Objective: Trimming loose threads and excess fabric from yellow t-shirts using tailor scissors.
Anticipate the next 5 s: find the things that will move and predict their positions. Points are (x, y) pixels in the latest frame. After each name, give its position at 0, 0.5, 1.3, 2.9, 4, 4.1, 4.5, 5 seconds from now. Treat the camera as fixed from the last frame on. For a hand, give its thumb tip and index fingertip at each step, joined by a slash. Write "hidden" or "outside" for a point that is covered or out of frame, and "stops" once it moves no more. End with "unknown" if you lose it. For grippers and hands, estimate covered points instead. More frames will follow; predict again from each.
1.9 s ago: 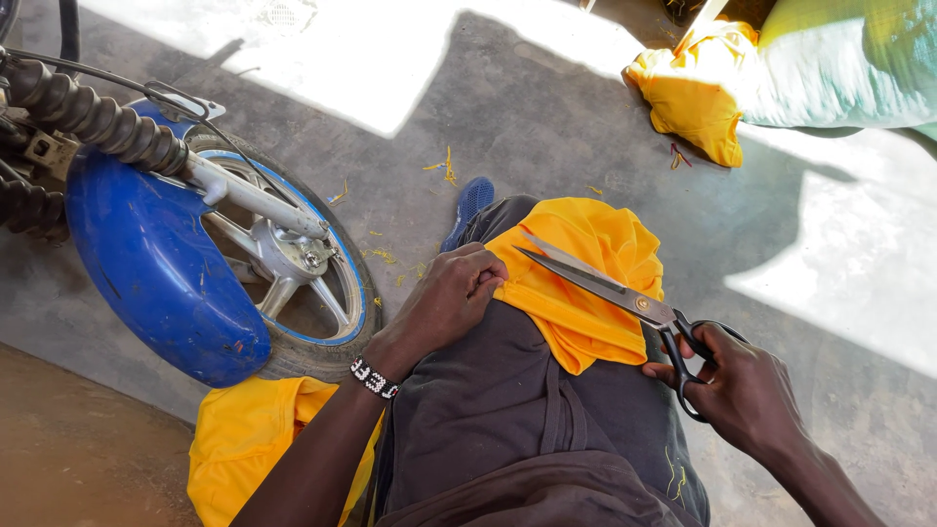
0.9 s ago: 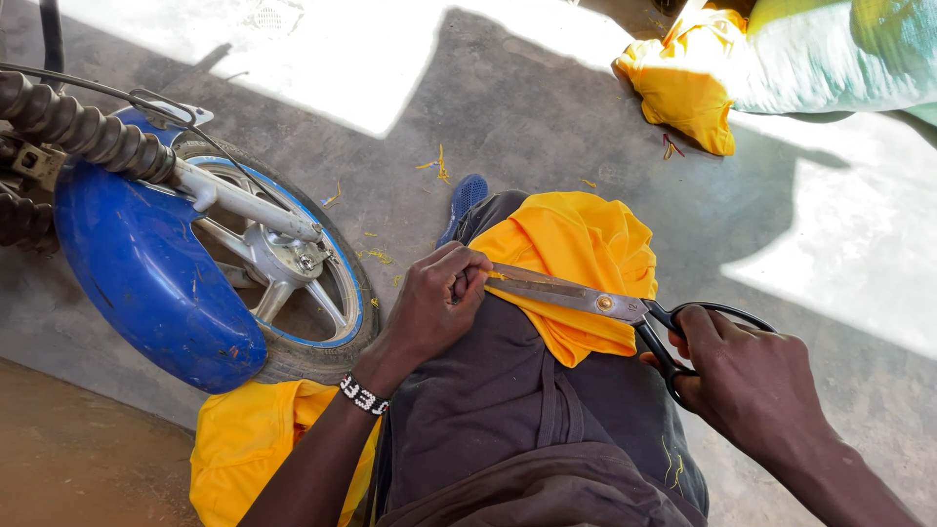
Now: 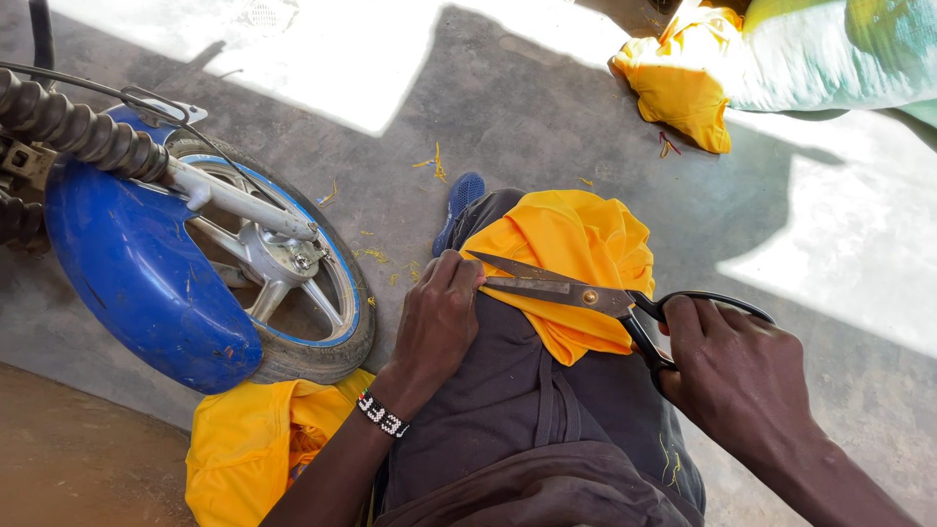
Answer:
black-handled tailor scissors: (594, 297) (587, 296) (480, 229) (807, 231) (645, 199) (627, 198) (567, 209) (559, 207)
yellow t-shirt: (571, 263) (563, 263) (582, 246) (670, 282) (614, 240) (592, 243) (593, 250) (599, 256)
left hand: (474, 282)/(477, 278) (468, 281)/(470, 275) (500, 257)/(489, 236) (855, 500)/(892, 494) (565, 199)/(565, 203) (534, 207)/(523, 217) (522, 277)/(528, 254) (510, 255)/(518, 258)
right hand: (679, 360)/(679, 319) (664, 342)/(672, 317) (511, 300)/(539, 281) (760, 303)/(770, 299) (635, 270)/(651, 269) (612, 267)/(629, 266) (561, 277)/(578, 280) (563, 278)/(576, 281)

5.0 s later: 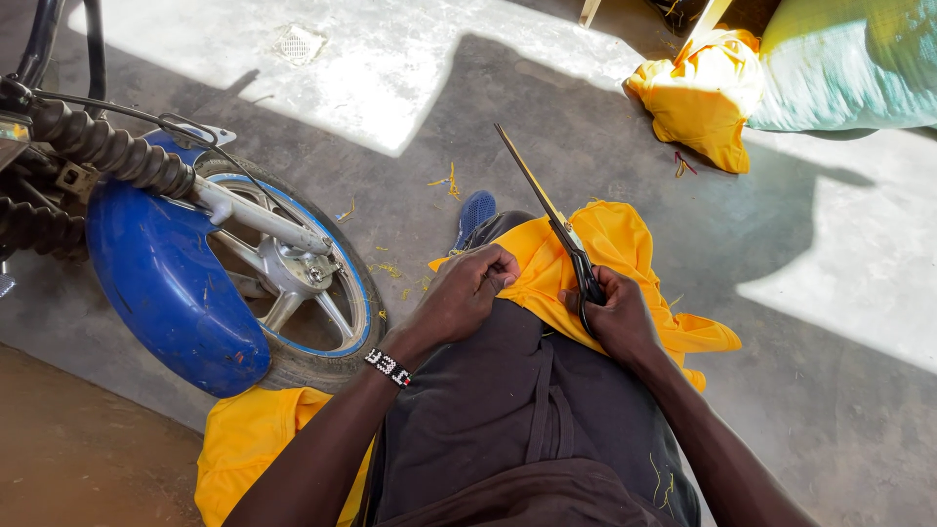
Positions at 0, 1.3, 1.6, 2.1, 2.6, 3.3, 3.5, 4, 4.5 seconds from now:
black-handled tailor scissors: (559, 227) (629, 313) (627, 313) (623, 298) (597, 243) (597, 324) (597, 307) (499, 224) (486, 218)
yellow t-shirt: (597, 275) (585, 279) (582, 277) (578, 272) (551, 272) (583, 296) (584, 292) (592, 284) (583, 280)
left hand: (508, 273)/(517, 277) (494, 280)/(496, 282) (484, 281)/(489, 282) (456, 257)/(463, 255) (470, 278)/(458, 280) (467, 282)/(458, 299) (470, 266)/(468, 271) (464, 263)/(470, 249) (473, 293)/(471, 284)
right hand: (563, 296)/(577, 299) (678, 385)/(723, 383) (665, 382)/(719, 376) (665, 368)/(706, 359) (595, 321)/(613, 313) (601, 401)/(617, 391) (598, 385)/(615, 382) (508, 296)/(526, 291) (490, 289)/(517, 288)

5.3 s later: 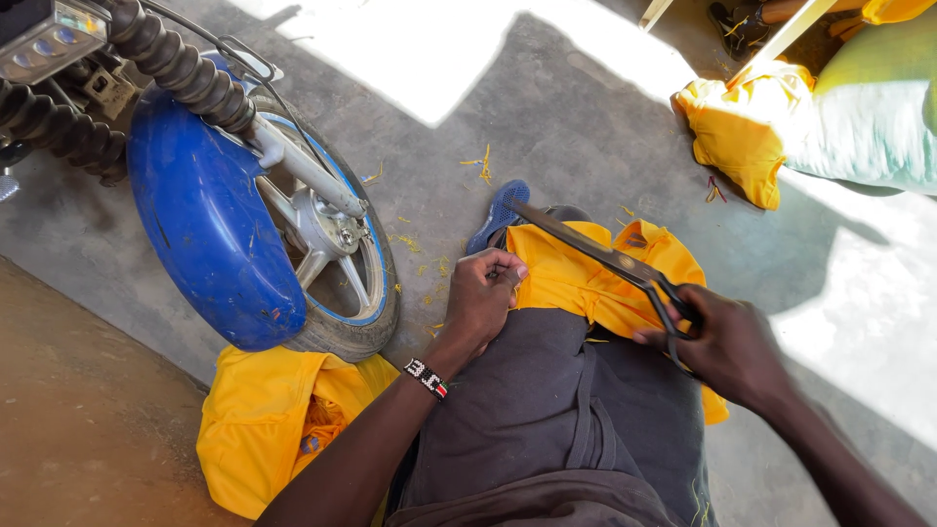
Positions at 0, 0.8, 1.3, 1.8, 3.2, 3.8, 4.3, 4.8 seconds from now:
black-handled tailor scissors: (622, 265) (643, 293) (672, 302) (667, 308) (668, 312) (680, 301) (664, 298) (652, 298)
right hand: (639, 340)/(680, 330) (728, 366)/(743, 323) (717, 380)/(781, 360) (712, 389)/(779, 369) (719, 389)/(780, 373) (718, 383)/(793, 366) (702, 379)/(767, 353) (720, 374)/(746, 336)

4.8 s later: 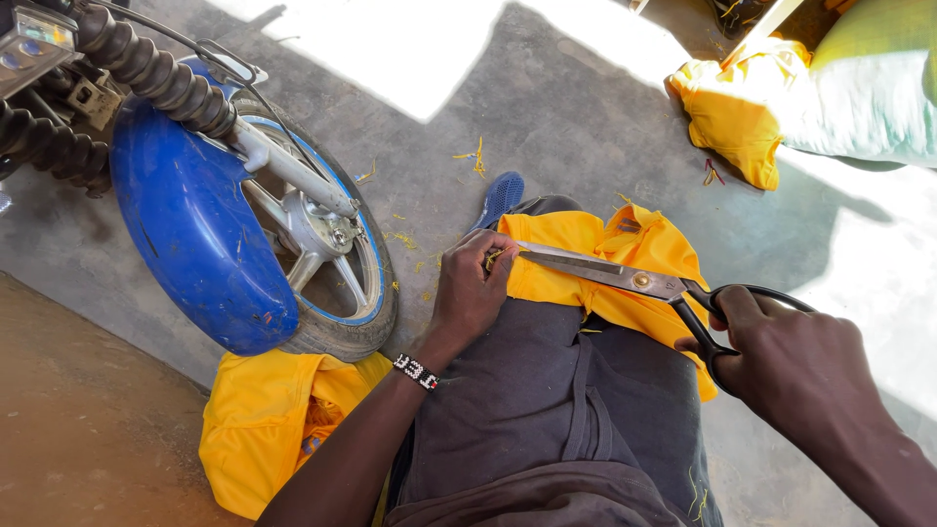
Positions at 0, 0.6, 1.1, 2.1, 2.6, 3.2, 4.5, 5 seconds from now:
black-handled tailor scissors: (643, 283) (634, 286) (660, 293) (654, 306) (659, 309) (651, 309) (575, 229) (598, 223)
yellow t-shirt: (612, 269) (612, 268) (609, 266) (614, 265) (614, 264) (612, 263) (634, 279) (640, 279)
left hand: (512, 253)/(508, 251) (510, 259)/(511, 255) (522, 271)/(517, 258) (510, 264)/(512, 264) (510, 263)/(511, 263) (484, 245)/(490, 239) (533, 299)/(523, 298) (514, 288)/(525, 256)
right hand: (712, 355)/(737, 317) (704, 352)/(721, 312) (681, 377)/(753, 370) (727, 378)/(738, 353) (698, 387)/(763, 378) (692, 382)/(738, 369) (548, 294)/(575, 302) (552, 294)/(583, 293)

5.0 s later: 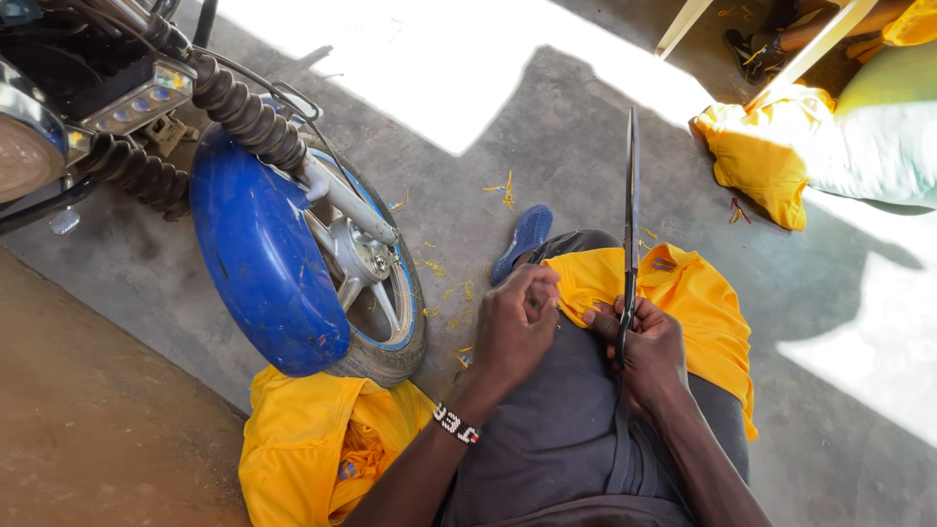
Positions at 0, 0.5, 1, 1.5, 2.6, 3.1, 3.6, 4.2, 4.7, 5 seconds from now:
black-handled tailor scissors: (631, 249) (693, 186) (598, 231) (592, 233) (597, 229) (596, 229) (577, 225) (651, 314) (662, 322) (654, 319)
yellow t-shirt: (674, 305) (623, 291) (675, 325) (668, 328) (673, 326) (673, 325) (668, 315) (628, 309) (636, 310) (639, 309)
left hand: (550, 309)/(562, 278) (571, 272)/(587, 244) (550, 310)/(558, 272) (544, 292)/(550, 295) (556, 326)/(544, 308) (522, 302)/(534, 305) (529, 310)/(543, 290) (520, 302)/(523, 302) (515, 297)/(521, 293) (512, 299)/(524, 291)
right hand: (585, 316)/(614, 316) (639, 269)/(666, 276) (574, 290)/(589, 297) (571, 295)/(589, 304) (573, 294)/(592, 309) (572, 292)/(591, 307) (568, 294)/(589, 300) (702, 405)/(760, 387) (725, 411)/(775, 381) (725, 396)/(764, 367)

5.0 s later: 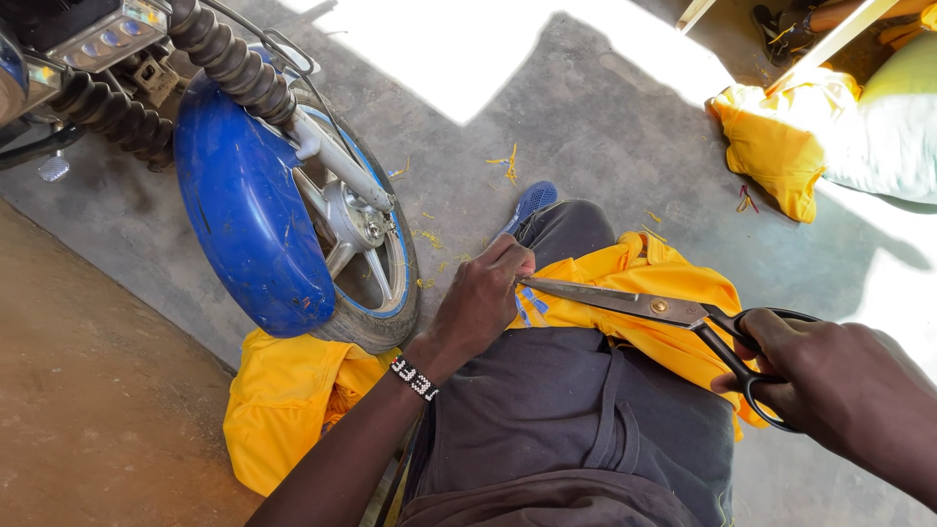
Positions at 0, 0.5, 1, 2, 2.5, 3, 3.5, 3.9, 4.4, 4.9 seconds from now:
black-handled tailor scissors: (659, 307) (632, 259) (659, 234) (719, 315) (733, 333) (735, 335) (736, 333) (733, 334) (745, 222) (687, 258)
yellow t-shirt: (644, 296) (619, 297) (678, 292) (684, 301) (690, 303) (690, 302) (689, 302) (690, 301) (681, 296) (706, 294)
left hand: (513, 279)/(526, 271) (533, 276)/(529, 277) (584, 296)/(580, 256) (608, 254)/(605, 240) (616, 248)/(608, 235) (617, 253)/(610, 240) (620, 252)/(612, 239) (620, 256)/(617, 242) (662, 290)/(677, 268) (621, 261)/(632, 261)
right hand: (726, 390)/(770, 362) (629, 332)/(672, 343) (616, 307)/(640, 304) (705, 412)/(759, 396) (719, 418)/(781, 413) (728, 422)/(783, 425) (726, 421)/(783, 423) (738, 410)/(779, 420) (670, 309)/(701, 305) (645, 348)/(666, 331)

